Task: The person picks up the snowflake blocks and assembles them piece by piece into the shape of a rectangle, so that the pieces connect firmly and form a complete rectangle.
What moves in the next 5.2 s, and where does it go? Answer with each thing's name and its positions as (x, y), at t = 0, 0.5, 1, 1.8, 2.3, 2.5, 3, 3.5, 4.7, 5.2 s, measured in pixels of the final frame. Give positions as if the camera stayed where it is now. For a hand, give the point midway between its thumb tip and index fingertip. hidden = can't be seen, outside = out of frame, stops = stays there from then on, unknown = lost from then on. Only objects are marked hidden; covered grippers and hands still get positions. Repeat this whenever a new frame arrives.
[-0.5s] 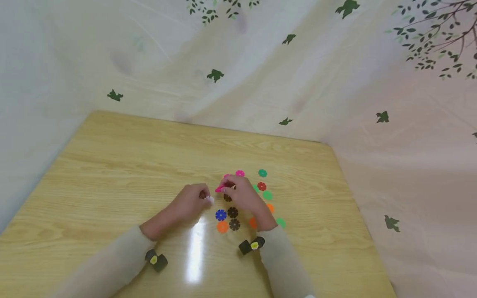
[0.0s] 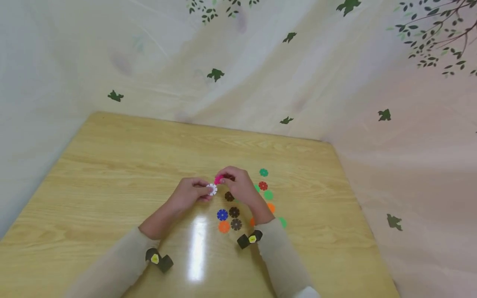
white snowflake block: (212, 190) (215, 192) (214, 194) (213, 198) (215, 201) (215, 202) (216, 203) (216, 205) (215, 207) (213, 209)
pink snowflake block: (219, 180) (218, 185) (216, 186) (215, 190) (216, 193) (217, 193) (217, 195) (217, 197) (218, 199) (216, 201)
brown snowflake block: (230, 196) (230, 196) (230, 196) (226, 196) (219, 184) (220, 182) (218, 185) (218, 187) (221, 192) (219, 192)
left hand: (213, 189) (216, 191) (215, 193) (214, 196) (215, 200) (216, 200) (216, 201) (216, 202) (216, 204) (214, 206)
right hand: (219, 179) (217, 184) (215, 186) (226, 195) (221, 181) (221, 180) (219, 183) (219, 185) (222, 189) (220, 190)

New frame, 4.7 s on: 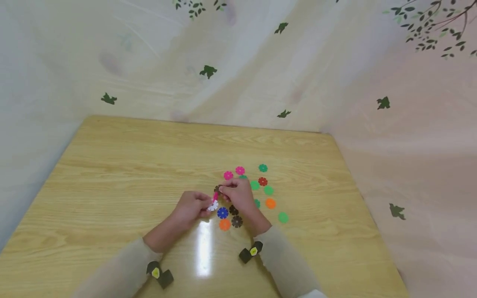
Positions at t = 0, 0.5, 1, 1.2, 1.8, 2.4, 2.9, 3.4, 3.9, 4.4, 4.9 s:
white snowflake block: (212, 205) (211, 207) (218, 202) (211, 209) (210, 212) (208, 212) (205, 212) (203, 213) (204, 214) (210, 216) (208, 215)
pink snowflake block: (215, 197) (214, 199) (219, 194) (213, 200) (209, 203) (208, 204) (205, 203) (204, 204) (205, 205) (211, 207) (209, 206)
brown snowflake block: (218, 190) (216, 190) (218, 187) (213, 192) (210, 194) stops
pink snowflake block: (228, 175) (228, 175) (228, 175) (228, 175) (227, 175) (213, 181) (210, 184) (208, 186) stops
pink snowflake block: (240, 170) (240, 170) (240, 170) (240, 170) (240, 170) (240, 170) (240, 170) (240, 170) (240, 170) (240, 172) (223, 171)
right hand: (220, 187) (217, 188) (220, 184) (214, 189) (227, 175) (213, 179) (210, 184) (208, 186) (216, 178) (239, 172) (225, 171)

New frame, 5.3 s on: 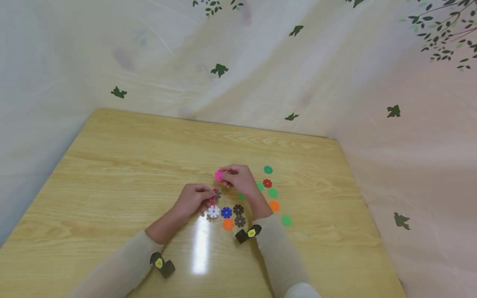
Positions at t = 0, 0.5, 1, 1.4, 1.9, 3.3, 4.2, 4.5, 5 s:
white snowflake block: (214, 211) (213, 209) (212, 210) (214, 211) (211, 220) (206, 227) (209, 225) stops
pink snowflake block: (214, 202) (213, 201) (212, 202) (215, 202) (211, 212) (207, 219) (209, 217) stops
brown snowflake block: (216, 194) (213, 193) (213, 194) (215, 194) (210, 203) stops
pink snowflake block: (217, 185) (214, 185) (213, 186) (215, 186) (210, 195) stops
pink snowflake block: (220, 175) (215, 177) (214, 179) (215, 178) (210, 187) (212, 193) stops
teal green snowflake block: (248, 179) (248, 179) (248, 179) (248, 179) hidden (215, 184) (212, 183) stops
dark brown snowflake block: (238, 209) (238, 209) (238, 209) (238, 209) (238, 209) (238, 209) (238, 209) (236, 208) (232, 195)
left hand: (216, 195) (214, 193) stops
right hand: (220, 173) (215, 175) (215, 176) (216, 175) (230, 173) (214, 183) (223, 181) (236, 204) (233, 196)

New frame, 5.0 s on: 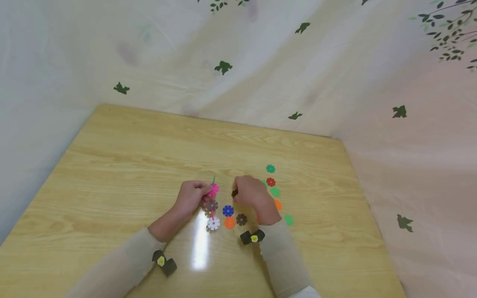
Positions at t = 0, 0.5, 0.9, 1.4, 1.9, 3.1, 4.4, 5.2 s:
white snowflake block: (214, 223) (210, 227) (209, 228) (206, 229) (210, 226) (212, 228) (202, 241) (189, 242)
pink snowflake block: (213, 214) (211, 218) (209, 219) (207, 220) (210, 217) (212, 219) (202, 232) (192, 233)
brown snowflake block: (213, 205) (211, 209) (211, 210) (209, 211) (211, 208) (212, 210) (205, 222) (197, 223)
pink snowflake block: (213, 197) (212, 200) (212, 201) (211, 202) (212, 199) (213, 201) (206, 212) (200, 215)
pink snowflake block: (213, 190) (214, 193) (215, 195) (214, 194) (213, 192) (215, 194) (209, 204) (205, 207)
teal green snowflake block: (214, 180) (217, 184) (217, 185) (216, 186) (216, 183) (218, 186) (212, 196) (209, 197)
dark brown snowflake block: (235, 194) (228, 176) (221, 177) (219, 179) (217, 176) (219, 178) (215, 188) (214, 191)
blue snowflake block: (228, 210) (228, 210) (228, 210) (228, 210) (228, 210) (235, 171) (225, 178) (217, 183)
right hand: (236, 195) (229, 175) (222, 175) (219, 176) (225, 174) (232, 172) (223, 177) (217, 182)

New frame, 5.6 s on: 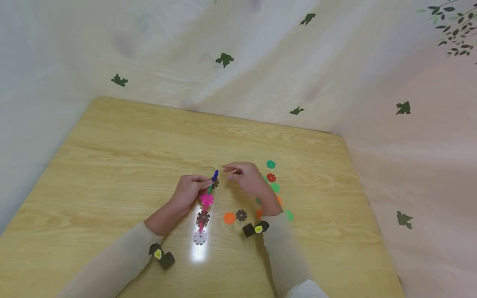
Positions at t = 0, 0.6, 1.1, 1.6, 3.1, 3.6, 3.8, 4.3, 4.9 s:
light green snowflake block: hidden (243, 183) (239, 182) (225, 169) (213, 167) (215, 167) (215, 167) (218, 171) (225, 175)
right hand: (227, 173) (244, 184) (238, 181) (227, 167) (251, 182) (250, 181) (250, 181) (221, 169) (226, 169)

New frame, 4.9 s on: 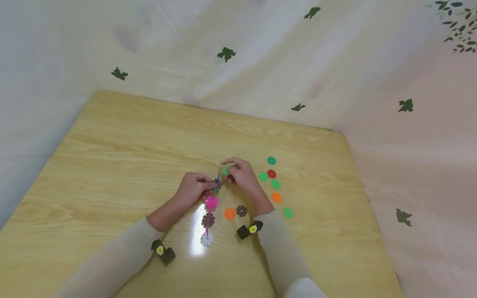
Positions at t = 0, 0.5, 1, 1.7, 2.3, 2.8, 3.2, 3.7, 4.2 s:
white snowflake block: (206, 239) (206, 241) (204, 241) (185, 241) (197, 235) (213, 230) stops
pink snowflake block: (207, 230) (207, 231) (204, 232) (190, 232) (199, 226) (213, 222) stops
brown snowflake block: (209, 220) (208, 221) (207, 221) (195, 222) (202, 217) (212, 212) stops
blue snowflake block: (218, 177) (219, 177) (218, 177) (224, 175) (235, 163) (229, 169) (235, 171) stops
light green snowflake block: (226, 171) (228, 172) (227, 172) (230, 171) (244, 162) (238, 166) (243, 167) (245, 161) (243, 159)
right hand: (226, 165) (218, 175) (217, 176) (222, 177) (232, 160) (227, 166) (234, 167) (241, 161) (242, 157)

